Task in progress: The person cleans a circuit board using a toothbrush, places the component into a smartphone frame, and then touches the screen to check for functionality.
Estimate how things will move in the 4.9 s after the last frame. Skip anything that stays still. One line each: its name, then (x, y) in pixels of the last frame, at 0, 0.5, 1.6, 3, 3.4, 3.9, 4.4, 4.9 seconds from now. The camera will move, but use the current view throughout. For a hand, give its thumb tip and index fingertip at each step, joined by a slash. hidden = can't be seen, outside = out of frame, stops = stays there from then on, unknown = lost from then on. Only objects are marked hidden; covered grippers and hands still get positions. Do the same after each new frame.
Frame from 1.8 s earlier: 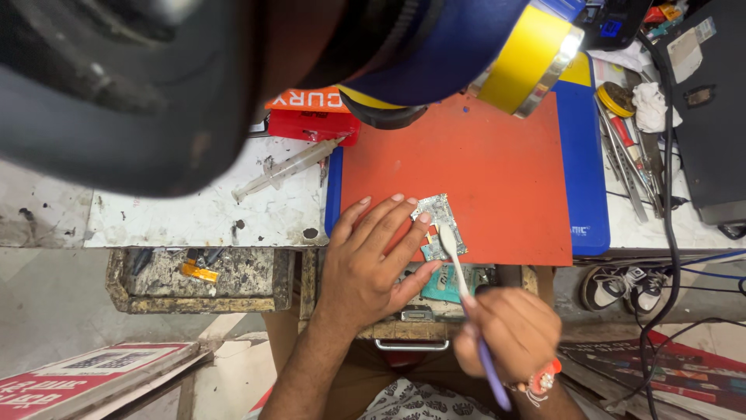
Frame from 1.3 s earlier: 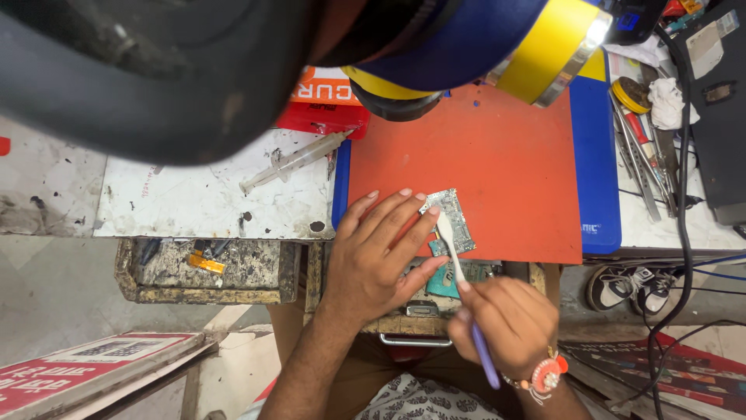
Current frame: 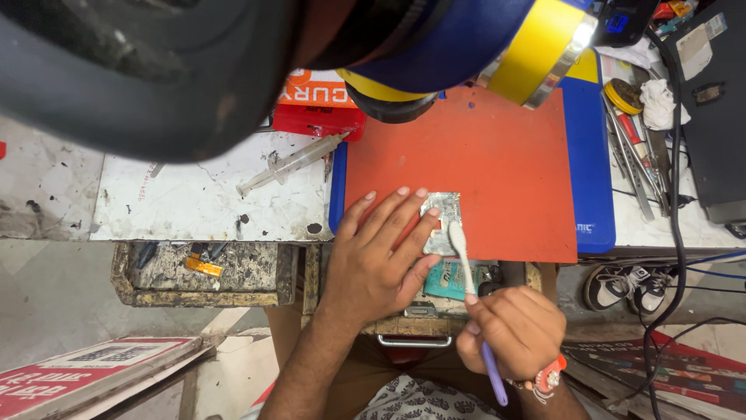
purple and white toothbrush: (477, 313) (472, 302) (455, 310) (471, 287) (467, 291) (468, 287) (479, 292) (486, 305)
left hand: (432, 255)/(431, 209) (429, 254)/(429, 201) (417, 252)/(424, 198) (417, 251)/(427, 197) (422, 247)/(424, 203) (421, 246)/(428, 196) (425, 241)/(418, 191) (425, 242)/(421, 193)
right hand: (475, 312)/(472, 297) (470, 306)/(470, 290) (461, 305)/(448, 281) (466, 284)/(469, 272) (467, 293)/(462, 272) (463, 281)/(465, 262) (471, 284)/(468, 265) (474, 288)/(473, 269)

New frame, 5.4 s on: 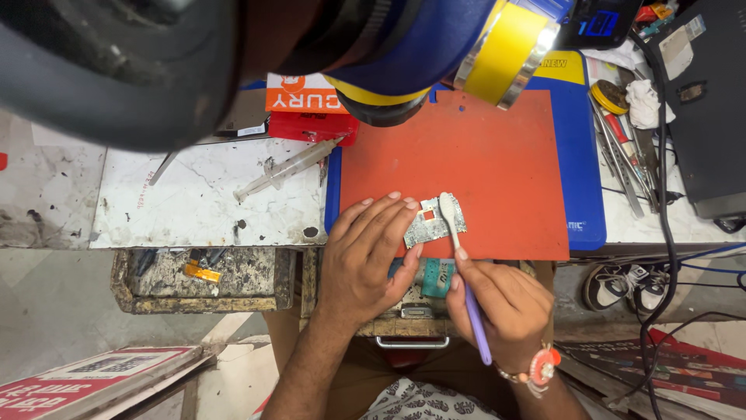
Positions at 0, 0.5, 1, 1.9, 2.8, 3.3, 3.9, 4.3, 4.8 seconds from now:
purple and white toothbrush: (467, 279) (472, 302) (465, 290) (466, 284) (469, 286) (476, 301) (475, 298) (469, 285) (478, 300)
left hand: (416, 245)/(413, 207) (417, 246)/(414, 206) (417, 245)/(416, 207) (417, 246)/(411, 226) (417, 248)/(406, 240) stops

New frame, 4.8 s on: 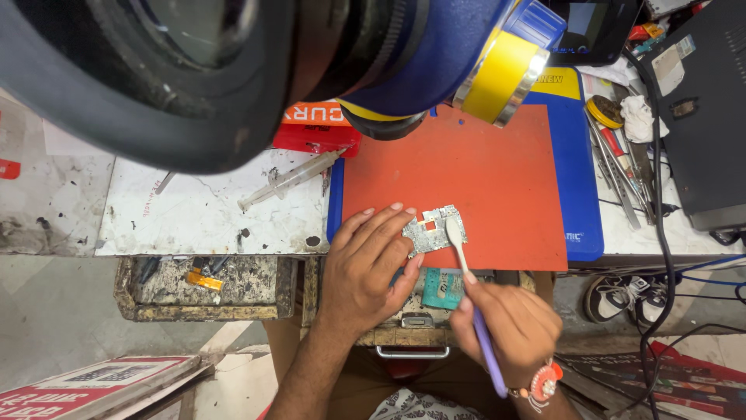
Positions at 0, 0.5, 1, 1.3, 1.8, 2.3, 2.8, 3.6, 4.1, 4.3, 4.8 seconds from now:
purple and white toothbrush: (477, 307) (474, 307) (469, 294) (469, 300) (492, 330) (514, 333) (513, 332) (568, 382) (573, 405) (567, 402) (590, 400)
small circuit board: (435, 231) (435, 231) (434, 230) (435, 229) (437, 228) (438, 224) (439, 224) (440, 220) (441, 221) (441, 221) (464, 213)
smartphone with open back: hidden hidden hidden hidden hidden outside outside outside outside outside (366, 263)
left hand: (417, 256)/(406, 249) (418, 255)/(407, 248) (418, 255)/(407, 250) (418, 256)/(406, 247) (418, 255)/(412, 233) (416, 250)/(419, 221) (418, 252)/(420, 221) (425, 251)/(416, 199) (236, 419)/(234, 322) (251, 360)/(258, 299) (421, 241)/(443, 211)
right hand: (468, 288)/(468, 274) (464, 289)/(465, 271) (462, 284)/(464, 266) (466, 285)/(468, 269) (466, 282)/(469, 267) (466, 280)/(468, 266) (466, 278)/(468, 261) (470, 274)/(472, 254) (470, 274)/(474, 252) (469, 275)/(473, 256) (485, 270)/(492, 251)

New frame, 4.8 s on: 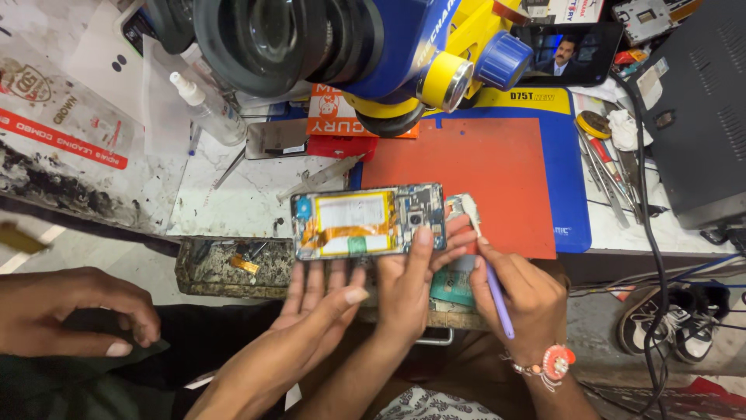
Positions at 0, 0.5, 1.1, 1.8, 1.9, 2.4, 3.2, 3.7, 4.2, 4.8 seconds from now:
purple and white toothbrush: (490, 271) (583, 214) (584, 171) stops
small circuit board: (459, 210) (552, 175) (553, 166) stops
smartphone with open back: (367, 222) (395, 198) (438, 199) (475, 183) (468, 174) (437, 176) (431, 190) (437, 184) (440, 177) (452, 175)
left hand: (422, 230)/(444, 211) (442, 216)/(471, 211) (463, 235)/(489, 244) (389, 189)/(425, 194) (391, 179)/(420, 178) (406, 161)/(422, 135) (382, 166)/(423, 139) (374, 165)/(422, 138) (391, 170)/(391, 134) (381, 178)/(395, 134)
right hand: (480, 261)/(485, 244) (572, 205)/(577, 195) (577, 187)/(563, 157) (521, 191)/(524, 137) (510, 193)/(521, 141) (465, 214)/(487, 166) (449, 228)/(458, 176) (454, 224)/(461, 180) (501, 175)/(475, 188) (490, 185)/(480, 182)

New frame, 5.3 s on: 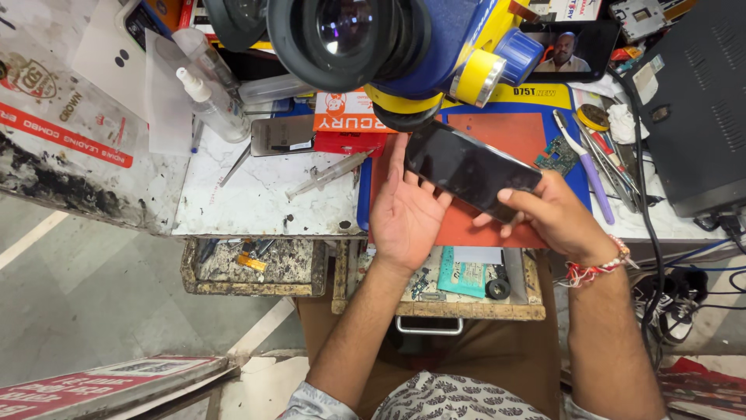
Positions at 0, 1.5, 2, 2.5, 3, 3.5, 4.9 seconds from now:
smartphone with open back: (472, 173) (469, 216) (488, 191) (454, 211) (462, 223) stops
left hand: (390, 172)/(408, 126) (470, 198)/(436, 133) (412, 165)/(459, 140) (403, 176)/(479, 168) (418, 184)/(488, 196) (410, 182)/(481, 182) (414, 182)/(487, 183)
right hand: (503, 195)/(483, 193) (479, 263)/(480, 218) (507, 240)/(484, 225) (500, 270)/(482, 241) (524, 214)/(538, 164) (477, 262)/(488, 221) (501, 252)/(515, 218)

